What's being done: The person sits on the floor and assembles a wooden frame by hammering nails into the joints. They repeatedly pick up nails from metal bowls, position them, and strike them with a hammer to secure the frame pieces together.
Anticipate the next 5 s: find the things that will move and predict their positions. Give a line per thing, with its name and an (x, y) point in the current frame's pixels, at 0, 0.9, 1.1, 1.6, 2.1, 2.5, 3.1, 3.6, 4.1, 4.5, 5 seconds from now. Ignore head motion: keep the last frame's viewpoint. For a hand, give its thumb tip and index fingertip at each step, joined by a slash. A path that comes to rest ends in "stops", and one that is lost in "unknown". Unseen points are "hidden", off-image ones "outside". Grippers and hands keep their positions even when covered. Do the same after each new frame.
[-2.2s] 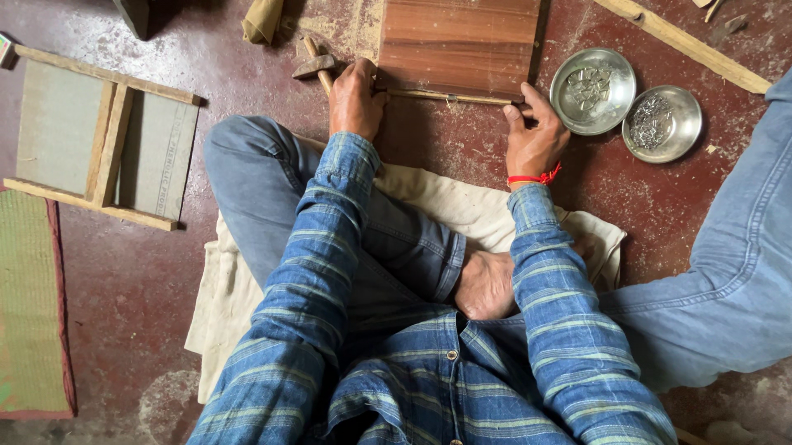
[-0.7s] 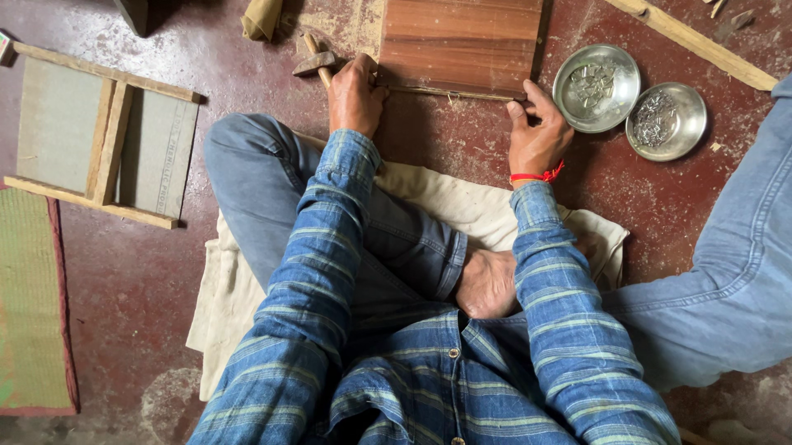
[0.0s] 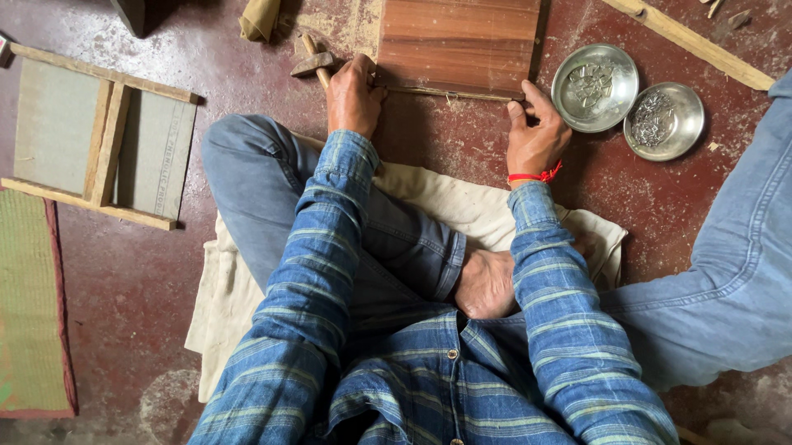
left hand: (382, 93)/(370, 72) (382, 92)/(371, 71) (381, 92)/(370, 72) (378, 88)/(385, 62) (415, 96)/(421, 89) (416, 95)/(423, 88) (379, 86)/(397, 62) stops

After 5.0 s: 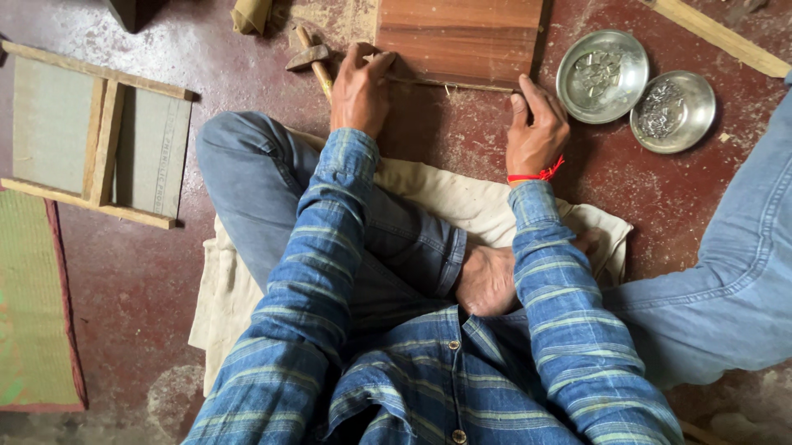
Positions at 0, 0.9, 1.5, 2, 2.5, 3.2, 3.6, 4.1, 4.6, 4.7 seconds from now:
thin wooden edge strip: (447, 84) (460, 91) (456, 94) (463, 89) (465, 56) stops
left hand: (376, 83)/(388, 54) (420, 94)/(438, 73) (374, 55)/(407, 39) (395, 88)/(437, 53) (439, 97)/(465, 68) (461, 93)/(495, 66) (466, 106)/(496, 71) (474, 114)/(493, 68) stops
right hand: (515, 94)/(525, 76) (518, 96)/(528, 78) (520, 93)/(529, 77) (520, 92)/(529, 75) (656, 87)/(660, 84) (674, 112)/(676, 105) (637, 100)/(645, 90) (518, 72)/(526, 65) (502, 75)/(511, 75) (502, 75)/(511, 75)

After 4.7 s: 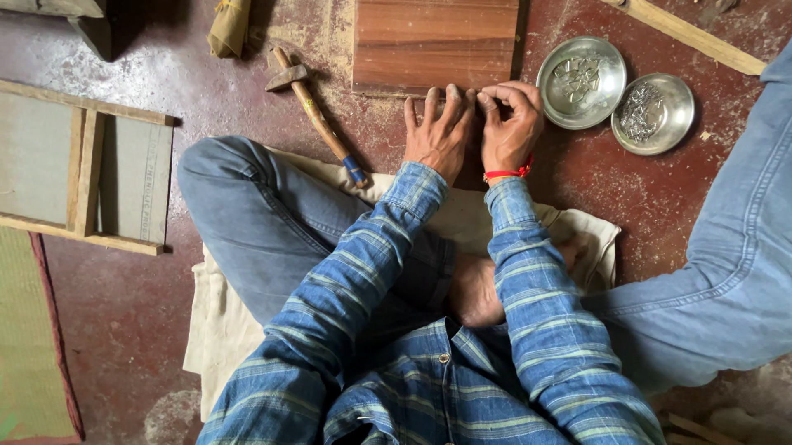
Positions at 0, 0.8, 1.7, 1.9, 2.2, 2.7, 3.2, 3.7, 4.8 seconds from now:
small hammer with wooden handle: (317, 117) (317, 117) (470, 123) (472, 122) (469, 125) (477, 121) (470, 117) stops
left hand: (458, 132)/(467, 90) (397, 124)/(408, 81) (457, 167)/(451, 120) (457, 167)/(451, 118) (455, 165)/(450, 113) (457, 170)/(453, 118) (454, 171)/(449, 119) (453, 173)/(449, 121) (457, 169)/(456, 120)
right hand: (480, 95)/(489, 94) (476, 95)/(485, 93) (488, 108)/(494, 102) (484, 105)/(493, 101) (489, 104)/(496, 101) (493, 110)/(502, 107) (506, 102)/(508, 90) stops

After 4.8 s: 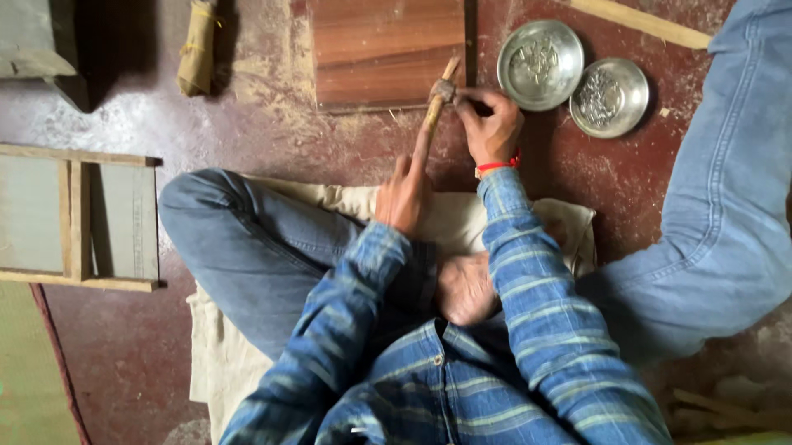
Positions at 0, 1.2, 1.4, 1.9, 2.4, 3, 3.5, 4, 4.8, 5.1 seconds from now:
small hammer with wooden handle: (427, 126) (424, 210) (426, 221) stops
left hand: (427, 175)/(419, 128) (431, 241)/(416, 212) (368, 165)/(359, 160) (327, 119)/(321, 103) (322, 118)/(319, 103) (320, 114)/(320, 99) (320, 112)/(320, 97) (321, 111)/(319, 95) (321, 111)/(317, 108) (323, 111)/(317, 112)

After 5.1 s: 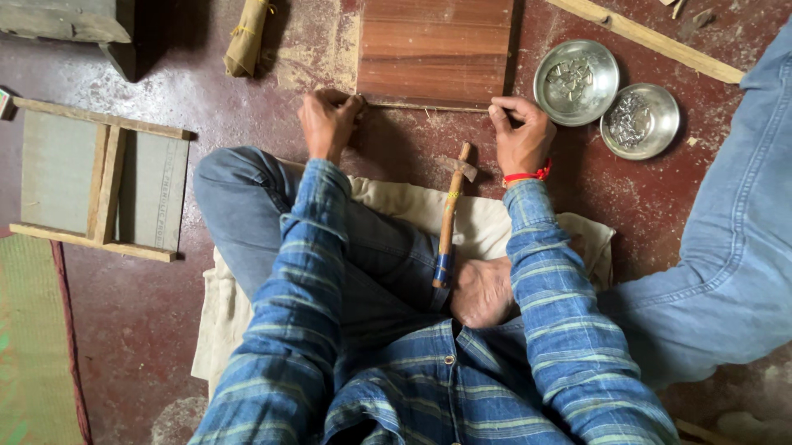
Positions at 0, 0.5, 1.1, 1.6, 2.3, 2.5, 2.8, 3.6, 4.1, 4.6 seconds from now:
small hammer with wooden handle: (449, 214) (449, 214) (449, 214) (449, 214) (449, 214) (449, 214) (449, 214) (375, 208) (380, 119) (391, 110)
thin wooden edge strip: (427, 108) (455, 93) stops
small metal nail: hidden hidden hidden hidden hidden (415, 76) (411, 82) (400, 97) (399, 93) hidden
left hand: (355, 101)/(349, 102) (359, 101)/(350, 103) (356, 101)/(350, 104) (362, 98)/(353, 101) (375, 98)/(368, 99) (377, 99)/(371, 101) (373, 100)/(367, 103) (382, 230)/(372, 223) (393, 153)/(367, 110) (403, 155)/(383, 118)
right hand: (490, 111)/(497, 103) (606, 108)/(613, 102) (628, 129)/(635, 120) (656, 117)/(647, 111) (449, 78)/(447, 78) (419, 77)/(419, 75) (409, 84)/(412, 86) (398, 96)/(405, 92) (405, 96)/(409, 91) (410, 95)/(416, 93)

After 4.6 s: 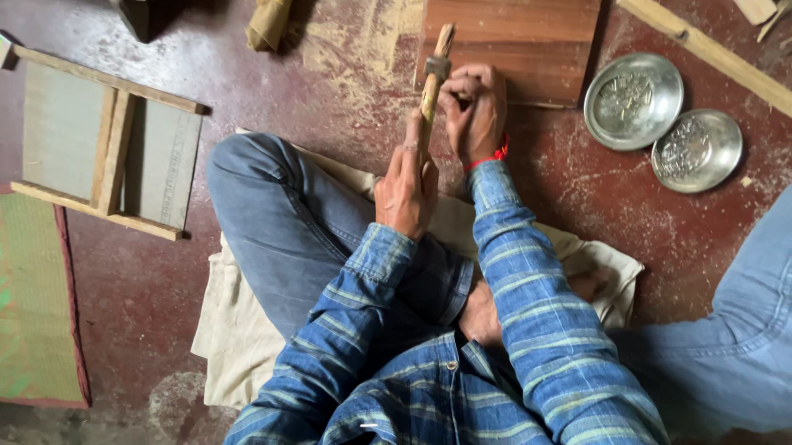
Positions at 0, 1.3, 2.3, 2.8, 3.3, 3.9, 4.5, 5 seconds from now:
small hammer with wooden handle: (426, 117) (408, 125) (440, 134) (411, 134) (430, 144) (444, 152) (441, 148) (443, 141)
left hand: (431, 165)/(415, 124) (418, 162)/(395, 119) (444, 170)/(425, 127) (421, 172)/(396, 134) (432, 180)/(413, 136) (444, 185)/(431, 137) (441, 181)/(430, 134) (446, 178)/(430, 131)
right hand: (446, 97)/(452, 96) (462, 86)/(477, 77) (466, 86)/(472, 71) (528, 93)/(535, 91) (681, 158)/(691, 158) (708, 169)/(718, 172) (570, 130)/(580, 114) (489, 111)/(500, 110)

